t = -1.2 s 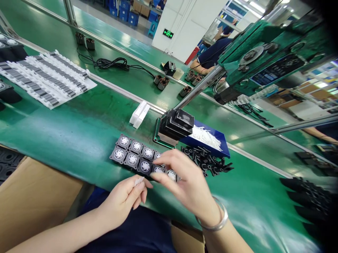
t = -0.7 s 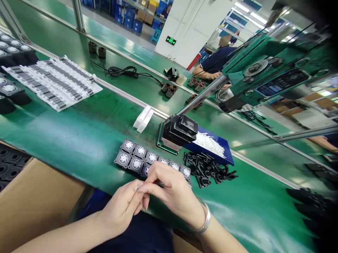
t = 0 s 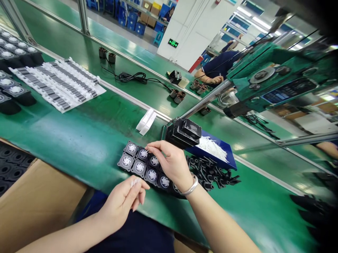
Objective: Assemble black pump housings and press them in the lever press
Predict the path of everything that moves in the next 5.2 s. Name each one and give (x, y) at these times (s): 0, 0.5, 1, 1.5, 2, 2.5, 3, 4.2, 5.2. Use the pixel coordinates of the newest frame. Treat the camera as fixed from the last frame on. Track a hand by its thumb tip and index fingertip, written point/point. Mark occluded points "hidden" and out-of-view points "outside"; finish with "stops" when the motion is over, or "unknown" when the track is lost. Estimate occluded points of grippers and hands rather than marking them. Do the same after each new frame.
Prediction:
bunch of small white pins: (134, 183) (135, 181) (125, 176) (128, 178) (134, 183) (130, 182) (130, 185) stops
left hand: (141, 181)/(147, 191) (141, 181)/(143, 198) (131, 175)/(140, 183) (133, 177)/(141, 185) (139, 183)/(141, 200) (136, 182)/(144, 189) (135, 183)/(144, 190) (136, 184)/(140, 198) (137, 185)/(144, 194)
right hand: (149, 149)/(146, 150) (139, 180)/(140, 179) (141, 147)/(142, 150) (130, 145)/(137, 146) (136, 181)/(141, 185) (153, 161)/(150, 163) (148, 161)/(145, 162) (136, 177)/(140, 182) (129, 162)/(139, 154)

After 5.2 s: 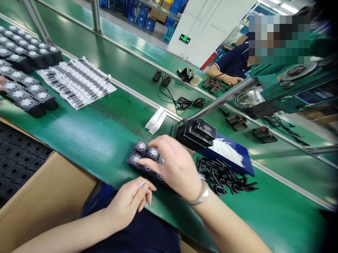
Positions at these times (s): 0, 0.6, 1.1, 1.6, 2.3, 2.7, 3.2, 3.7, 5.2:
black pump housing with white impeller: hidden (201, 192) (201, 192) (201, 192) (198, 187) (205, 186) (203, 187) (208, 227) (210, 223)
black pump housing with white impeller: (188, 187) (188, 187) (188, 187) (188, 187) (186, 182) (184, 177) stops
black pump housing with white impeller: (189, 171) (189, 171) (189, 171) (189, 171) (185, 168) (187, 163) stops
black pump housing with white impeller: hidden (166, 159) (166, 159) (166, 159) (163, 156) (161, 150) stops
black pump housing with white impeller: hidden (177, 166) (177, 166) (177, 166) (175, 162) (174, 158) stops
black pump housing with white impeller: (161, 174) (161, 174) (161, 174) (161, 174) (160, 169) (157, 163) stops
black pump housing with white impeller: (175, 181) (175, 181) (175, 181) (175, 181) (174, 179) (172, 173) stops
black pump cover with nozzles: hidden hidden hidden hidden hidden hidden (239, 191) (227, 220) (224, 229)
bunch of small white pins: (142, 184) (204, 156) (243, 138) hidden hidden hidden hidden hidden hidden
left hand: (147, 183)/(154, 193) (194, 227)/(184, 236) (206, 231)/(196, 236) (191, 215)/(186, 213) (161, 177)/(165, 152) (165, 175)/(172, 149) (198, 187)/(211, 178) (200, 233)/(215, 214) (203, 228)/(213, 206)
right hand: (141, 160)/(151, 152) (182, 229)/(173, 219) (237, 132)/(241, 142) (239, 134)/(235, 136) (183, 197)/(194, 162) (220, 180)/(220, 168) (226, 189)/(218, 180) (214, 219)/(214, 213) (212, 229)/(221, 226)

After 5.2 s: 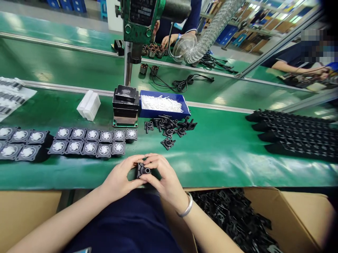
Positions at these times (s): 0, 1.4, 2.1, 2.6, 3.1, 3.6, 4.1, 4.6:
black pump housing with white impeller: (140, 171) (122, 83) (126, 92) (206, 118) (265, 149) stops
black pump housing with white impeller: (132, 134) (132, 134) (132, 134) (132, 134) (132, 134) (132, 134) (142, 149) (152, 166)
black pump cover with nozzles: (144, 170) (125, 78) (130, 87) (203, 113) (267, 145) (270, 149) stops
black pump cover with nozzles: (191, 125) (191, 125) (191, 125) (191, 125) (191, 125) (196, 120) (185, 161) (179, 161)
left hand: (144, 178)/(145, 157) (130, 84)/(126, 76) (135, 96)/(130, 81) (150, 103)/(144, 79) (134, 96)/(128, 85) (142, 128)/(141, 114) (143, 143)/(145, 144) (154, 175)/(157, 158)

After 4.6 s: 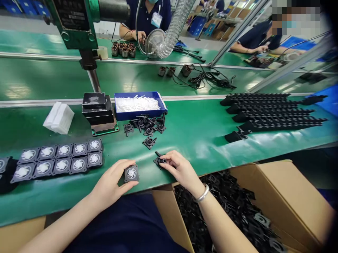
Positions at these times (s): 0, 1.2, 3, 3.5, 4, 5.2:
black pump housing with white impeller: (131, 173) (126, 175) (89, 95) (88, 92) (84, 90) (198, 145)
black pump cover with nozzles: (160, 160) (130, 174) (86, 87) (86, 84) (84, 83) (202, 141)
left hand: (135, 181)/(135, 163) (133, 181)/(131, 159) (98, 95)/(91, 86) (98, 94)/(92, 84) (96, 92)/(88, 83) (151, 174)/(157, 158)
right hand: (161, 163)/(160, 160) (127, 179)/(127, 173) unknown

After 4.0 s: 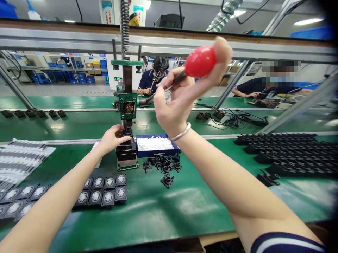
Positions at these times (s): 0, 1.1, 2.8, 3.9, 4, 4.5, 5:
black pump housing with white impeller: (124, 136) (220, 190) (308, 188) hidden hidden hidden hidden
black pump housing with white impeller: (120, 193) (120, 193) hidden (122, 193) (123, 194) (143, 215) (141, 213)
black pump cover with nozzles: (125, 132) (223, 185) (312, 182) hidden hidden hidden hidden
black pump cover with nozzles: (167, 181) (167, 181) (167, 181) (154, 203) (154, 203) (158, 200) (144, 214)
left hand: (131, 138)/(125, 131) (174, 216)/(179, 197) unknown

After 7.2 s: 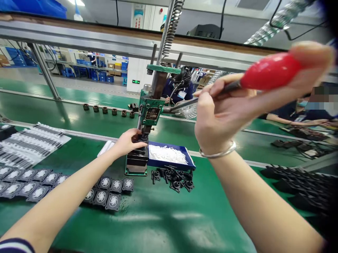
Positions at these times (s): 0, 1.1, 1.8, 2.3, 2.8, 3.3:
black pump housing with white impeller: (138, 141) (245, 209) outside hidden hidden hidden
black pump housing with white impeller: (128, 184) hidden hidden (150, 211) (147, 218) (149, 220)
black pump cover with nozzles: (140, 137) (250, 205) outside hidden hidden hidden
black pump cover with nozzles: hidden hidden hidden (190, 182) (190, 199) (188, 199)
right hand: (202, 91)/(290, 41) (241, 206)/(250, 205) outside (202, 191)/(200, 183) (186, 199)/(190, 202) (187, 198)/(190, 197)

